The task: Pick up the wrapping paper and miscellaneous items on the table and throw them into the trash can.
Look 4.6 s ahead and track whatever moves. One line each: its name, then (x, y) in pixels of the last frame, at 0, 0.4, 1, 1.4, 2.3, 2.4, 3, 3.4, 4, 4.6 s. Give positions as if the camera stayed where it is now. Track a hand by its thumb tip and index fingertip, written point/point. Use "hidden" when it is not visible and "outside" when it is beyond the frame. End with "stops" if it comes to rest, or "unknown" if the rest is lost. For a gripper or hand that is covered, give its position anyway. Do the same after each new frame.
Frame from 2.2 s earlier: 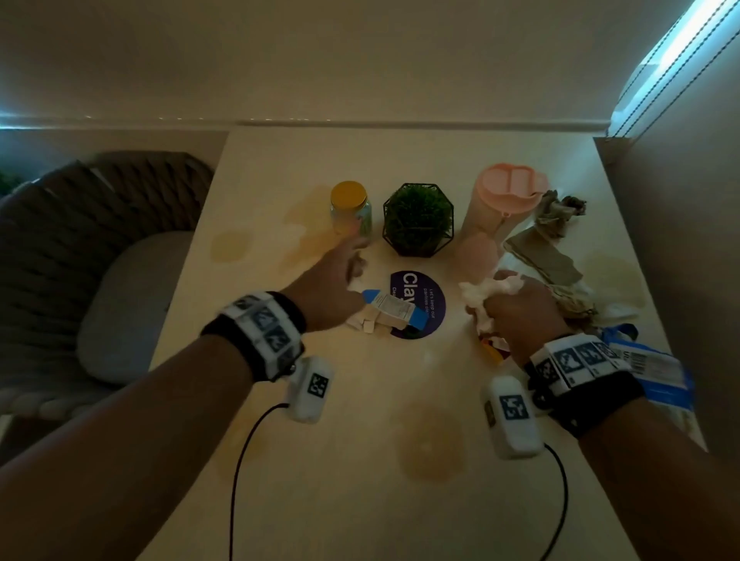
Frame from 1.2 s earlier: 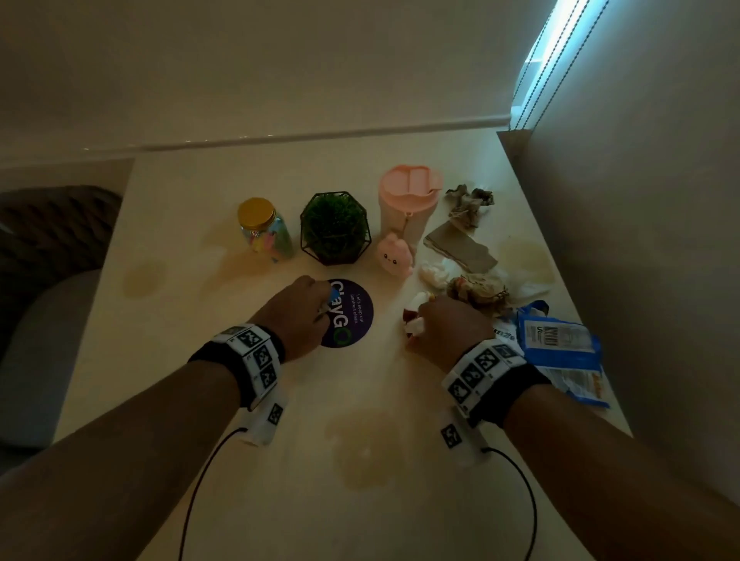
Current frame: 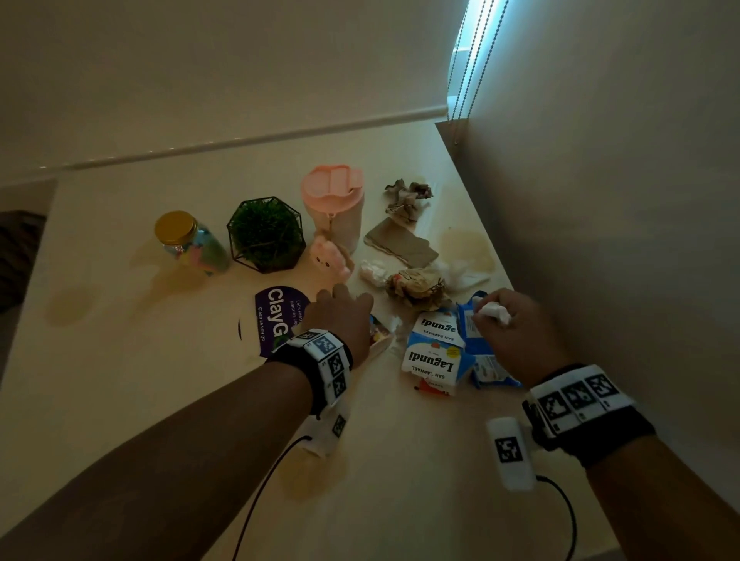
small blue and white carton: (373, 327) (358, 333) (331, 343) (316, 347) (70, 475) outside outside outside outside hidden
crumpled white tissue: (495, 312) (538, 321) (451, 342) (463, 343) (242, 362) (147, 396) outside outside outside outside
flattened red printed paper cup: (379, 339) (358, 343) (342, 361) (328, 369) (112, 496) outside outside outside outside hidden
blue and white Lagundi box: (435, 350) (435, 350) (421, 356) (418, 377) (175, 419) (62, 474) outside outside outside outside
left hand: (361, 337)/(361, 306) (345, 338)/(351, 321) (327, 351)/(334, 336) (314, 357)/(321, 341) (90, 486)/(93, 461) outside outside outside outside outside
right hand: (482, 312)/(481, 320) (523, 322)/(523, 324) (420, 359)/(438, 353) (430, 365)/(430, 357) (207, 411)/(169, 410) (99, 461)/(55, 465) outside outside outside outside

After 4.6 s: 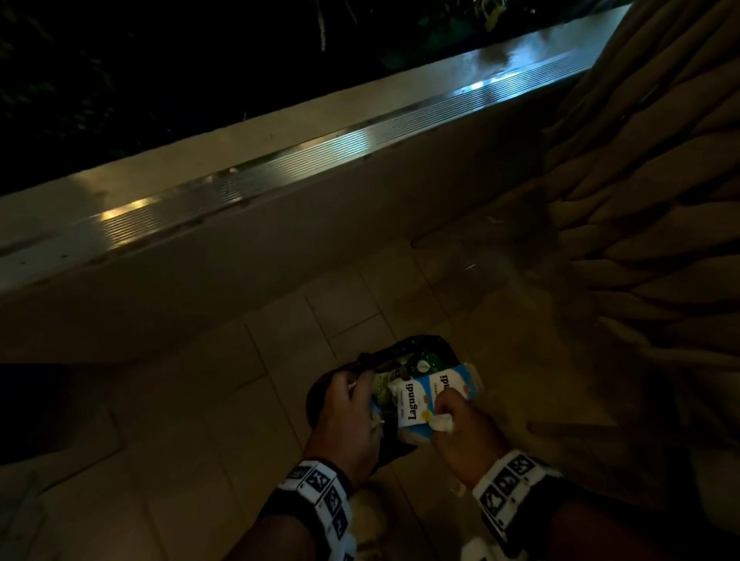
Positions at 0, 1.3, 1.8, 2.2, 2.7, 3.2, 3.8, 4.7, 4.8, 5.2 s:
crumpled white tissue: (442, 422) (409, 388) (412, 388) (412, 388) hidden hidden hidden hidden hidden hidden
blue and white Lagundi box: (430, 399) (437, 401) (407, 425) (407, 425) hidden hidden hidden hidden hidden hidden
left hand: (380, 416)/(371, 366) (393, 444)/(388, 407) (347, 530)/(370, 473) unknown
right hand: (435, 429)/(433, 420) (407, 440)/(407, 399) (447, 426)/(437, 403) unknown

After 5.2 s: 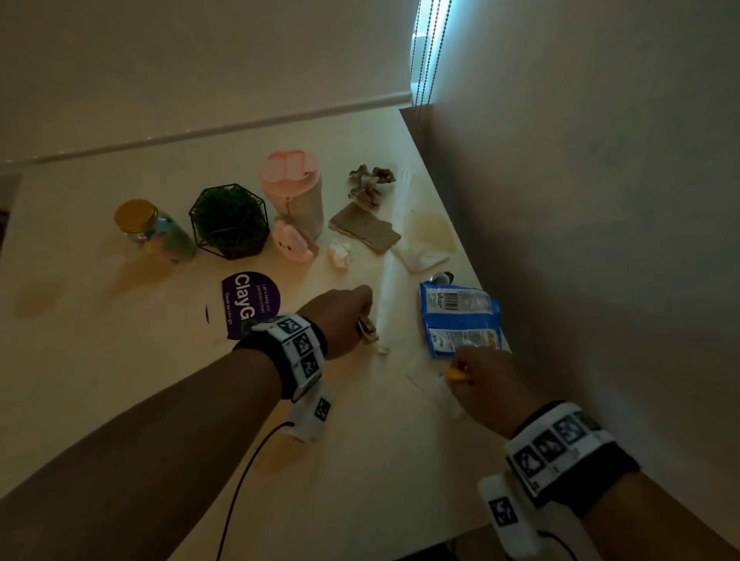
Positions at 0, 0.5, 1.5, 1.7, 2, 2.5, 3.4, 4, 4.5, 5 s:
crumpled brown printed wrapping paper: (368, 330) (334, 312) (357, 283) (355, 290) (351, 294) (349, 294) (182, 374) outside outside outside
orange plastic wrapper: (457, 375) (425, 387) (452, 293) (441, 302) (429, 285) (400, 292) (356, 276) outside outside outside
blue snack pouch: (461, 320) (461, 320) (442, 320) (439, 328) (422, 316) (393, 326) (348, 340) outside outside outside
clear plastic film: (432, 383) (413, 382) hidden hidden hidden hidden hidden hidden hidden hidden
left hand: (352, 326)/(363, 313) (333, 322)/(333, 312) (350, 288)/(348, 275) (352, 292)/(348, 278) (355, 296)/(345, 283) (352, 297)/(343, 285) (183, 396)/(192, 345) outside outside outside
right hand: (451, 374)/(455, 382) (433, 385)/(429, 384) (438, 329)/(450, 277) (432, 323)/(441, 301) (418, 304)/(429, 298) (399, 303)/(406, 298) (350, 308)/(336, 292) outside outside outside

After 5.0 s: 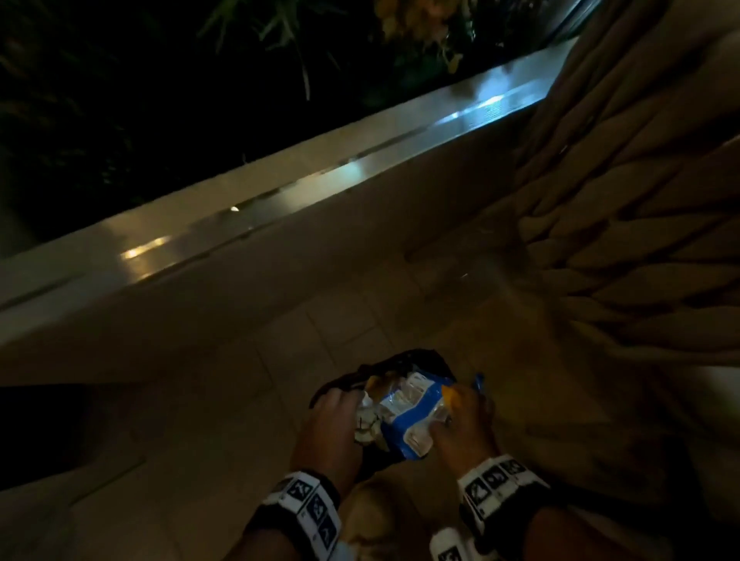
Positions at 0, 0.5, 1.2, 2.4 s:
orange plastic wrapper: (449, 398) (426, 409) (418, 416) hidden
blue snack pouch: (414, 411) (398, 402) stops
left hand: (363, 433)/(368, 393) (363, 441)/(362, 390) (357, 451)/(354, 410) (363, 444)/(358, 403)
right hand: (439, 428)/(447, 394) (430, 417)/(428, 389) (415, 422)/(411, 408) (417, 430)/(406, 424)

